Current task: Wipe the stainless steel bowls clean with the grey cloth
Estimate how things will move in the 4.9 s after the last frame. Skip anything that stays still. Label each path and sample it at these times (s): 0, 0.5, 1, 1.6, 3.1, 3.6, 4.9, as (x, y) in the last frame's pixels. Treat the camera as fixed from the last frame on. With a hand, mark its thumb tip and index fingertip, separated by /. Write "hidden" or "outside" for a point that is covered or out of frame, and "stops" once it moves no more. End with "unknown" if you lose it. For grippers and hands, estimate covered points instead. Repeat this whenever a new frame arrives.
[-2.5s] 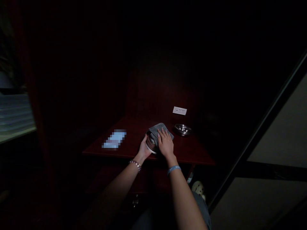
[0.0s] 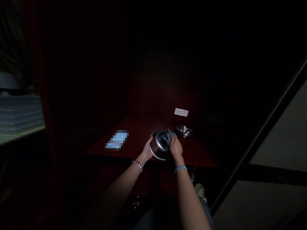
large stainless steel bowl: (161, 145) (161, 146) (162, 147) (160, 145) hidden (161, 148) (154, 140)
grey cloth: (171, 137) (157, 136) (162, 135) (169, 135) (161, 135) (168, 135) (155, 140)
right hand: (174, 137)/(173, 134) (156, 140)/(154, 133) (161, 137)/(160, 131) (174, 135)/(172, 132) (156, 141)/(158, 133) (169, 135)/(170, 133) (153, 146)/(150, 140)

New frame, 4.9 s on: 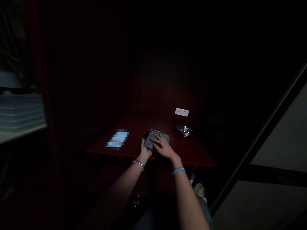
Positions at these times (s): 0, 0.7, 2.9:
large stainless steel bowl: (154, 139) (154, 138) (159, 130)
grey cloth: (155, 139) (156, 139) (169, 137)
left hand: (144, 139)/(149, 135) (146, 138)/(152, 135) (159, 139)/(160, 140)
right hand: (154, 146)/(151, 139) (158, 147)/(153, 137) (167, 138)/(169, 134)

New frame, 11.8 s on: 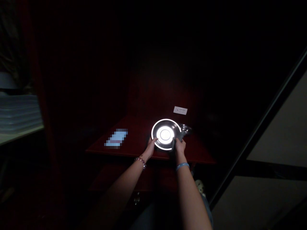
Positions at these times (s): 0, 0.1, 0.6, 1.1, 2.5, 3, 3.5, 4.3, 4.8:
grey cloth: (178, 139) (179, 138) (182, 137) (179, 141) (181, 137) (165, 146) (183, 135) (167, 143) (177, 140)

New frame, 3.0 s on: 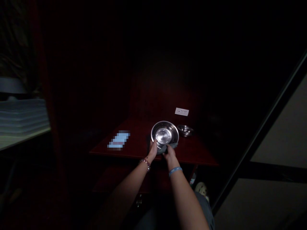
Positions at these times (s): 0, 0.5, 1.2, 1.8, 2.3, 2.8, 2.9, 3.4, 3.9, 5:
large stainless steel bowl: (165, 135) (169, 140) (165, 134) (166, 136) (168, 137) (167, 136) (166, 136) (165, 137) (161, 133) (163, 133)
grey cloth: (166, 148) (185, 136) (169, 145) (179, 141) (183, 138) (179, 141) (180, 139) (179, 139) (164, 146) (170, 145)
right hand: (165, 145)/(165, 144) (180, 142)/(180, 140) (169, 142)/(169, 139) (177, 141)/(176, 138) (178, 140)/(178, 138) (176, 140)/(176, 138) (177, 140)/(177, 138) (175, 139)/(176, 138) (162, 142)/(161, 142) (168, 142)/(170, 141)

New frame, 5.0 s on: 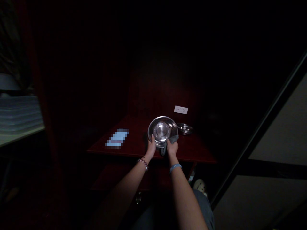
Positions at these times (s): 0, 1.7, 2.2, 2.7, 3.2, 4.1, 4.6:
large stainless steel bowl: (163, 131) (168, 130) (166, 132) (169, 131) (165, 131) (165, 135) (160, 132)
grey cloth: (169, 142) (173, 142) (174, 142) (177, 140) (173, 141) (180, 136) (165, 144)
left hand: (153, 134)/(153, 132) (164, 140)/(158, 132) (158, 139)/(157, 139) (165, 141)/(158, 132) (158, 138)/(157, 133) (154, 135)/(155, 135) (149, 134)/(151, 134)
right hand: (168, 140)/(169, 139) (172, 139)/(172, 139) (173, 139)/(172, 138) (177, 139)/(177, 139) (172, 138)/(173, 137) (176, 137)/(177, 136) (165, 141)/(165, 141)

